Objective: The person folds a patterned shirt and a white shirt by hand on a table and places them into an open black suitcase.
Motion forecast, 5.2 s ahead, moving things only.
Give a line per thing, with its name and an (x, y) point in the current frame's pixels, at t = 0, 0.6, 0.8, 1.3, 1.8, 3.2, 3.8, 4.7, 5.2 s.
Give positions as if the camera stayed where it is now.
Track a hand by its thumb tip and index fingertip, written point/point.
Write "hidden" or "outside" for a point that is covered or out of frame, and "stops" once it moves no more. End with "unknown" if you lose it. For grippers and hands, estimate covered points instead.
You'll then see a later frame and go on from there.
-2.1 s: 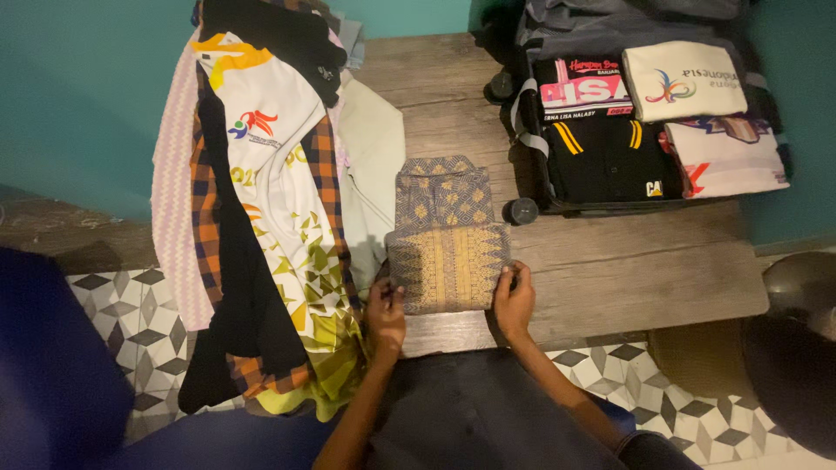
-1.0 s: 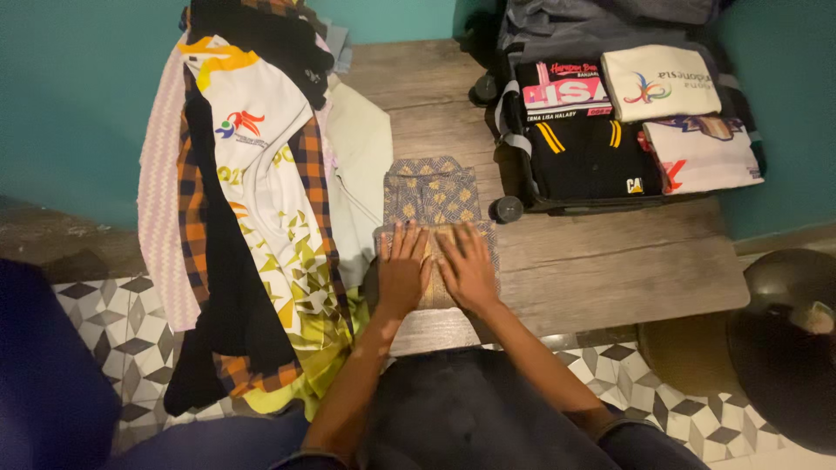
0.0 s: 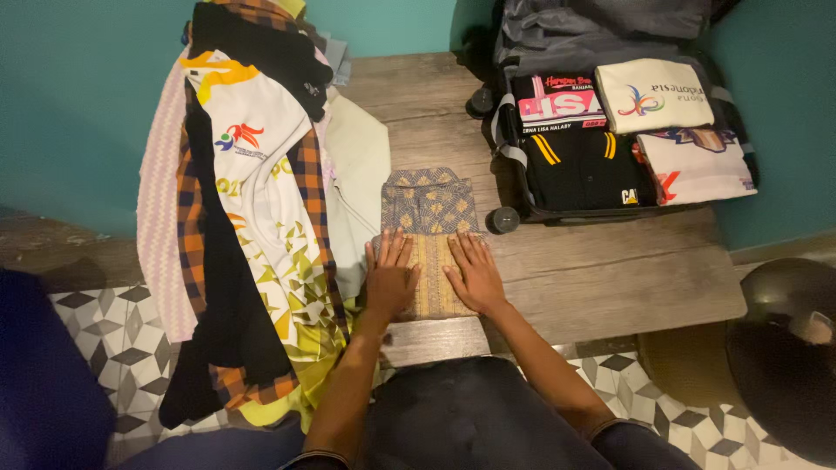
grey and gold patterned shirt: (432, 244) (432, 248) (433, 249) (434, 253) (440, 288) (435, 272) (436, 273) (436, 268) (434, 266)
left hand: (418, 265)/(408, 239) (412, 269)/(374, 239) (405, 304)/(383, 272) (389, 332)/(391, 301) (382, 301)/(378, 288) (385, 266)/(383, 268) (401, 265)/(387, 268) (392, 249)/(369, 245) (390, 236)/(383, 242)
right hand: (445, 268)/(452, 236) (466, 273)/(482, 244) (476, 314)/(484, 277) (489, 321)/(484, 305) (511, 300)/(514, 287) (486, 256)/(491, 252) (486, 254)/(490, 250) (487, 244)/(490, 246) (486, 230)/(487, 239)

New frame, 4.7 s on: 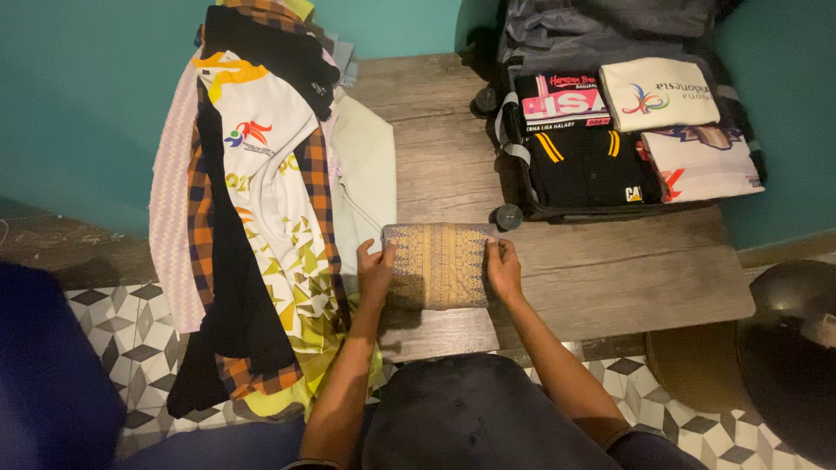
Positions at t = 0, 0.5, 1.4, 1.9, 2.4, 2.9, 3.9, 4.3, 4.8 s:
left hand: (396, 246)/(374, 242) (394, 232)/(388, 239) (386, 229)/(385, 233) (384, 222)/(378, 229) (428, 244)/(425, 221) (410, 247)/(394, 219) (389, 292)/(388, 289) (390, 294)/(387, 292) (391, 301)/(388, 301)
right hand: (490, 241)/(494, 243) (489, 227)/(490, 236) (493, 227)/(493, 236) (493, 227)/(493, 235) (433, 249)/(436, 222) (448, 250)/(462, 221) (491, 288)/(496, 287) (494, 289)/(495, 287) (494, 292)/(496, 294)

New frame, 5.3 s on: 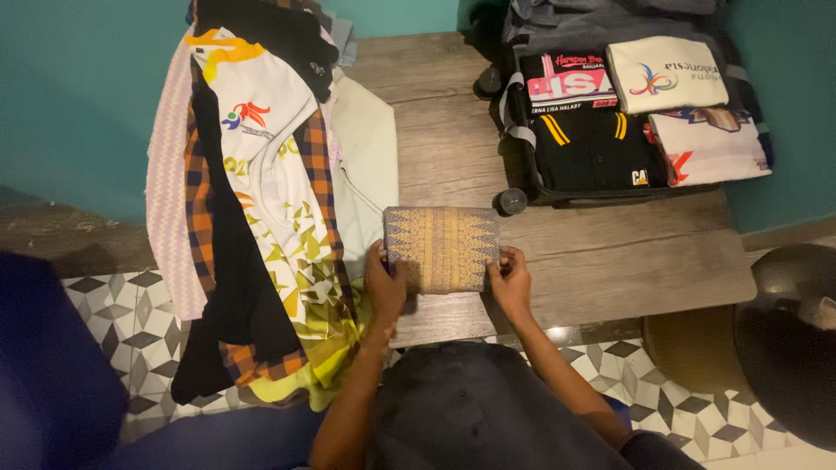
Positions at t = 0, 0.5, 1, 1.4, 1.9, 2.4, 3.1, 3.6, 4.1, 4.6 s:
grey and gold patterned shirt: (441, 249) (439, 247) (440, 247) (439, 249) (437, 247) (436, 248) (438, 246) (442, 247) (438, 265) (476, 237)
left hand: (400, 256)/(382, 240) (389, 213)/(376, 204) (386, 212)/(386, 206) (386, 212)/(384, 207) (417, 220)/(413, 204) (432, 235)/(421, 204) (438, 254)/(430, 224) (415, 256)/(389, 235) (406, 274)/(394, 283) (442, 238)/(433, 234)
right hand: (489, 262)/(502, 250) (488, 223)/(493, 222) (493, 216)/(492, 216) (496, 214)/(500, 213) (462, 225)/(465, 206) (437, 234)/(446, 204) (450, 265)/(458, 233) (478, 260)/(505, 235) (475, 253)/(487, 240) (523, 223)/(530, 202)

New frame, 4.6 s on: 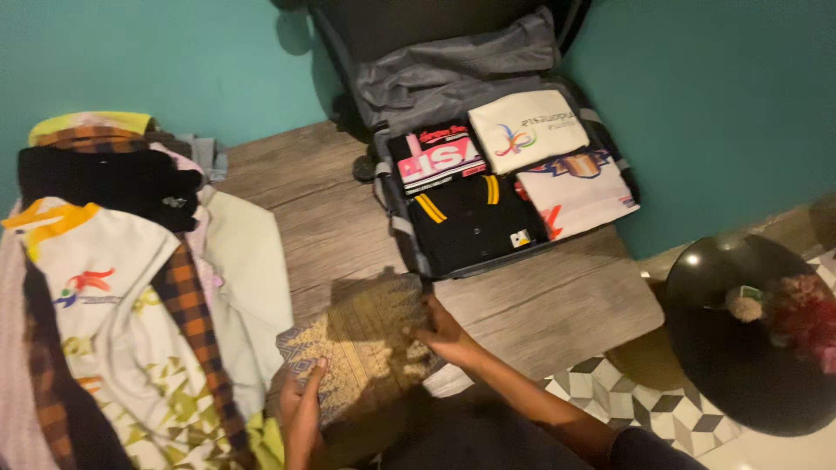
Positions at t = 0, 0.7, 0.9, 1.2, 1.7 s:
grey and gold patterned shirt: (362, 352) (467, 225) (457, 227) (460, 227) (469, 221)
left hand: (323, 365)/(319, 355) (426, 214)/(425, 212) (417, 217)/(410, 219) (424, 218)/(410, 216) (466, 209)/(454, 178)
right hand: (406, 330)/(415, 297) (507, 206)/(511, 197) (497, 207)/(506, 195) (498, 205)/(502, 195) (475, 210)/(481, 175)

